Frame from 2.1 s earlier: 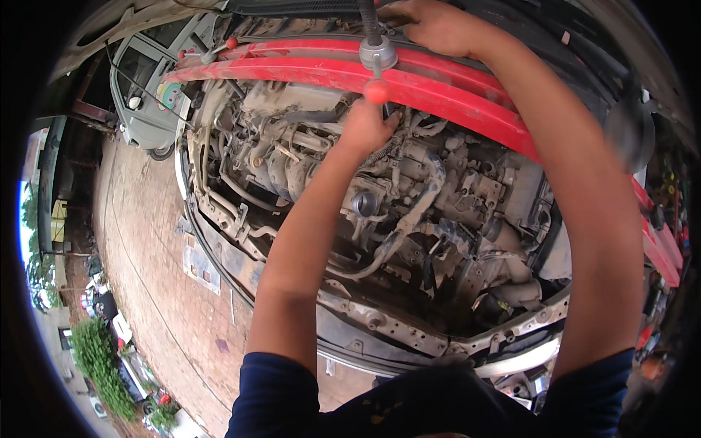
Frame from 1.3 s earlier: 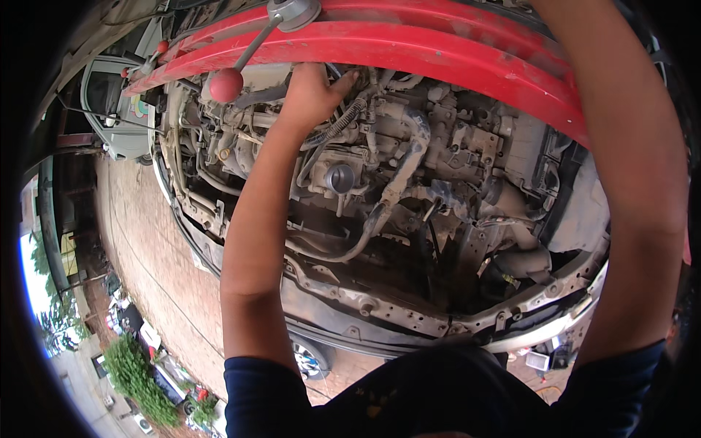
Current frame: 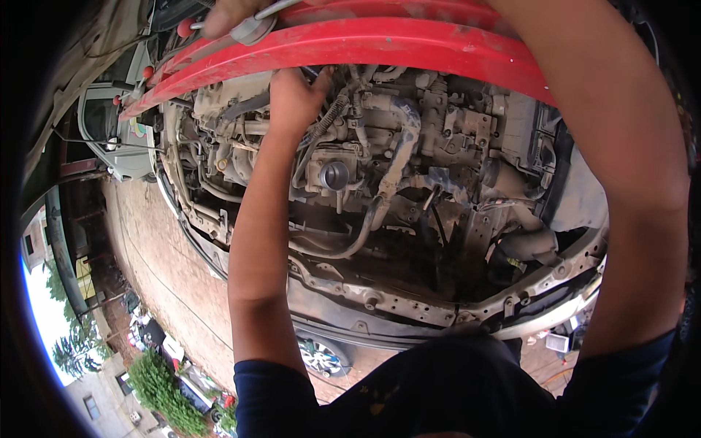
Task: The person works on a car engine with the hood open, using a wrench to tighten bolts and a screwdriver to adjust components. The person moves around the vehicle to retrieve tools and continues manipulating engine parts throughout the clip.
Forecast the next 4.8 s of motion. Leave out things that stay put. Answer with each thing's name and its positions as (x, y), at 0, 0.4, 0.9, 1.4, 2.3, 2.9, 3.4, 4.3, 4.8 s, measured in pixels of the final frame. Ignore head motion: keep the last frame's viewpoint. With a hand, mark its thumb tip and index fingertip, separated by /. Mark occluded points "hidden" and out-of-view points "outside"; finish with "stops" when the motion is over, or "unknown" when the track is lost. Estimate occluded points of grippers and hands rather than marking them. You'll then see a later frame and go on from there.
metal crank handle with red ball knobs: (254, 26) (256, 21) (247, 44) (255, 21) (250, 24) (250, 24) (250, 24) (250, 24) (257, 30)
threaded steel hook rod: (310, 73) (232, 4) outside (233, 3) (306, 78) (310, 76) (309, 75) (251, 9) outside
left hand: (332, 67)/(315, 61) (331, 69)/(316, 63) (331, 65)/(321, 57) (331, 73)/(314, 65) (325, 80)/(310, 68) (326, 82)/(310, 62) (323, 81)/(311, 63) (335, 69)/(320, 50) (343, 67)/(325, 57)
right hand: (265, 34)/(276, 23) outside (260, 74)/(281, 61) outside (332, 78)/(330, 66) (328, 72)/(324, 67) (327, 66)/(330, 58) (308, 146)/(288, 130) outside

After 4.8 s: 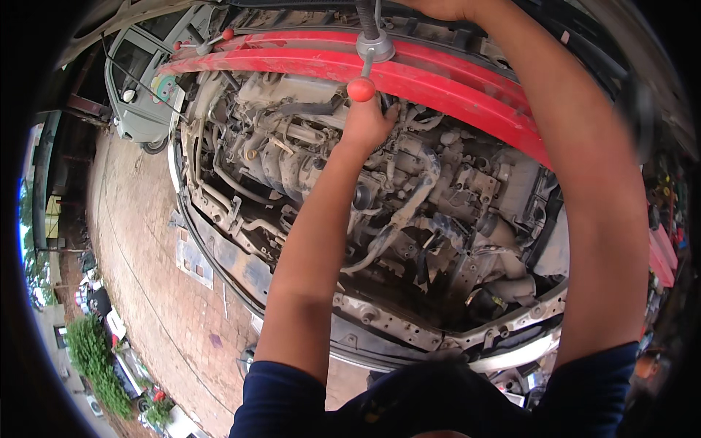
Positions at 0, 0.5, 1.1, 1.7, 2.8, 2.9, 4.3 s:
left hand: (406, 103)/(393, 90) (395, 108)/(378, 103) (399, 106)/(383, 95) (397, 107)/(381, 100) (394, 98)/(376, 91) (394, 99)/(376, 91) (402, 101)/(385, 95)
right hand: outside (345, 202)/(344, 185) (368, 237)/(379, 210) (404, 211)/(411, 185) (416, 3)/(417, 4) (419, 2)/(425, 3) (473, 101)/(469, 77)

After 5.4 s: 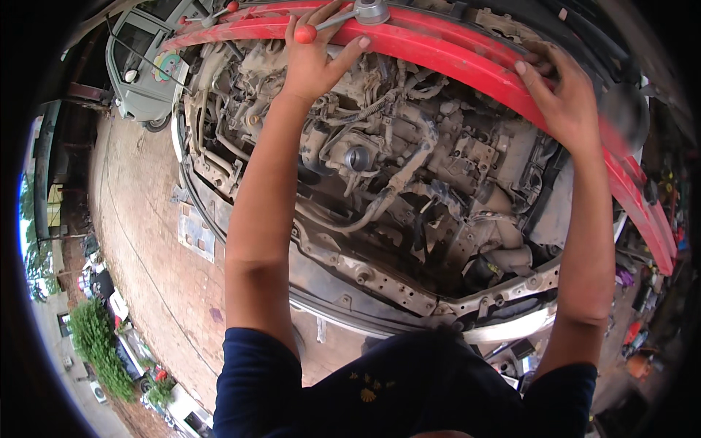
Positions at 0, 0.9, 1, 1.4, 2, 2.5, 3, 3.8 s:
metal crank handle with red ball knobs: (371, 11) (381, 10) (382, 12) (376, 13) (379, 13) (386, 10) (368, 11) (375, 9)
threaded steel hook rod: hidden outside outside outside (377, 2) outside outside outside
left hand: (367, 42)/(350, 5) (399, 19)/(381, 4) (395, 23)/(377, 4) (366, 64)/(335, 49) (391, 83)/(375, 73) (389, 82)/(380, 74) (395, 77)/(383, 70) (397, 77)/(388, 71)
right hand: (523, 66)/(531, 48) outside (423, 1)/outside outside outside (421, 2)/outside outside outside

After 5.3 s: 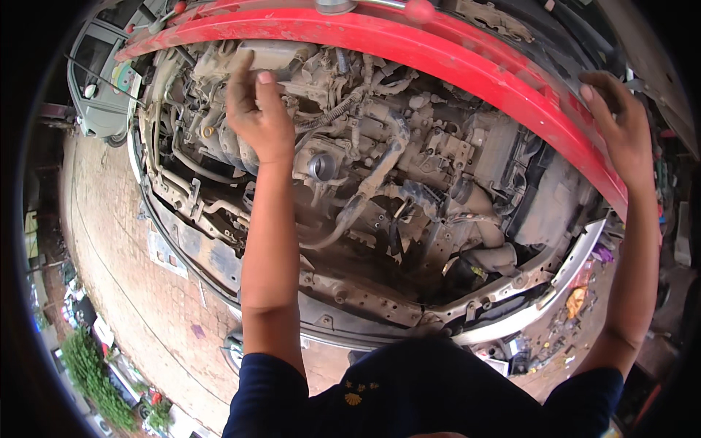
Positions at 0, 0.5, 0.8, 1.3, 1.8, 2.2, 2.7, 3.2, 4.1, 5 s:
metal crank handle with red ball knobs: (337, 4) (337, 4) (337, 4) outside (318, 5) (303, 12) (339, 0) (300, 8) outside outside
threaded steel hook rod: (342, 60) (342, 60) (342, 60) outside outside outside outside outside outside outside
left hand: (279, 69)/(260, 50) (373, 16)/outside (322, 30)/(336, 12) (383, 29)/(385, 10) (235, 10)/outside outside outside outside (323, 74)/(312, 62) (354, 34)/(358, 43)
right hand: (582, 88)/(581, 77) (578, 122)/(592, 108) (578, 139)/(593, 123) (315, 46)/(324, 31) (309, 59)/(304, 46) (304, 56)/(304, 51) (306, 44)/(304, 31) (307, 65)/(295, 47) (388, 162)/(389, 121) outside

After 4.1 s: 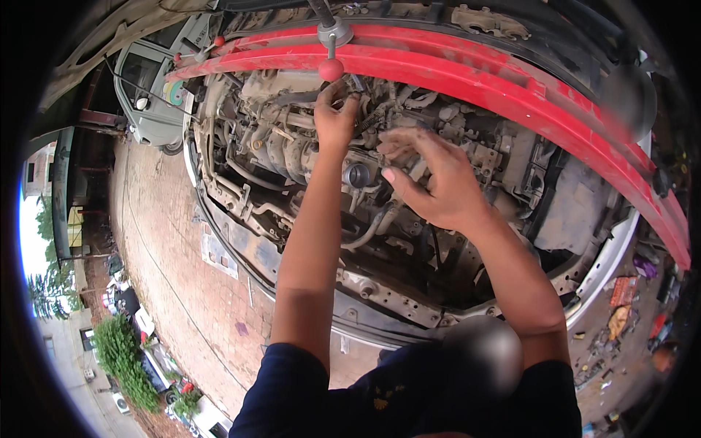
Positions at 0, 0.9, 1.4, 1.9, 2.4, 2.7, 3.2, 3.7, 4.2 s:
metal crank handle with red ball knobs: (334, 32) (334, 32) (348, 30) (351, 29) (354, 27) (363, 27) (394, 13) (373, 23) (347, 30)
threaded steel hook rod: (323, 12) (327, 22) (354, 15) (363, 6) outside outside outside outside outside
left hand: (351, 96)/(341, 85) (372, 58)/(378, 65) (389, 57)/(395, 53) (387, 64)/(386, 58) (388, 63)/(385, 55) (393, 64)/(393, 54) (397, 53)/(398, 48) (396, 60)/(399, 51) (405, 68)/(411, 63)
right hand: (393, 168)/(392, 134) (403, 14)/(419, 10) (379, 102)/(343, 83) (246, 88)/(250, 71) (354, 8)/(375, 1) (347, 3)/(365, 5) (253, 61)/(276, 44) (379, 18)/(392, 10) (352, 103)/(358, 85)

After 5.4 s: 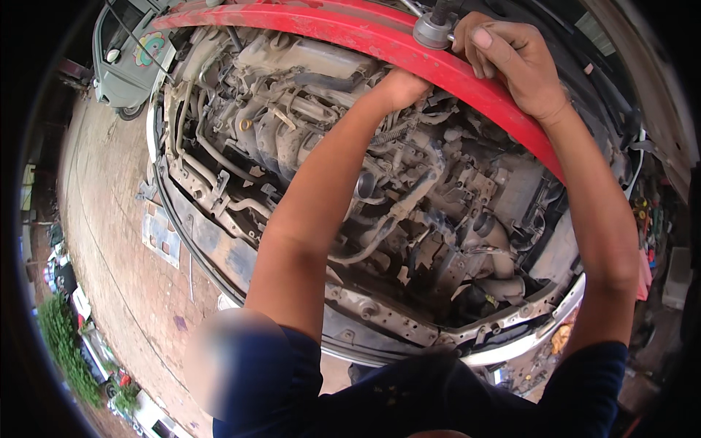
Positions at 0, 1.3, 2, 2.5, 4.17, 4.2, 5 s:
metal crank handle with red ball knobs: (434, 32) (427, 30) (438, 42) (440, 44) (406, 28) (407, 27) (432, 32)
threaded steel hook rod: (442, 11) (427, 13) hidden hidden outside outside outside
left hand: (435, 75)/(434, 79) (347, 52)/(345, 53) (439, 5)/(420, 10) (441, 3)/(415, 12) (426, 6)/(395, 14) (428, 7)/(402, 15) (489, 63)/(430, 16)
right hand: (468, 33)/(483, 67) (542, 113)/(552, 82) (468, 73)/(485, 88) (467, 60)/(489, 80) (366, 92)/(382, 85) (364, 92)/(380, 85) (371, 83)/(388, 62)

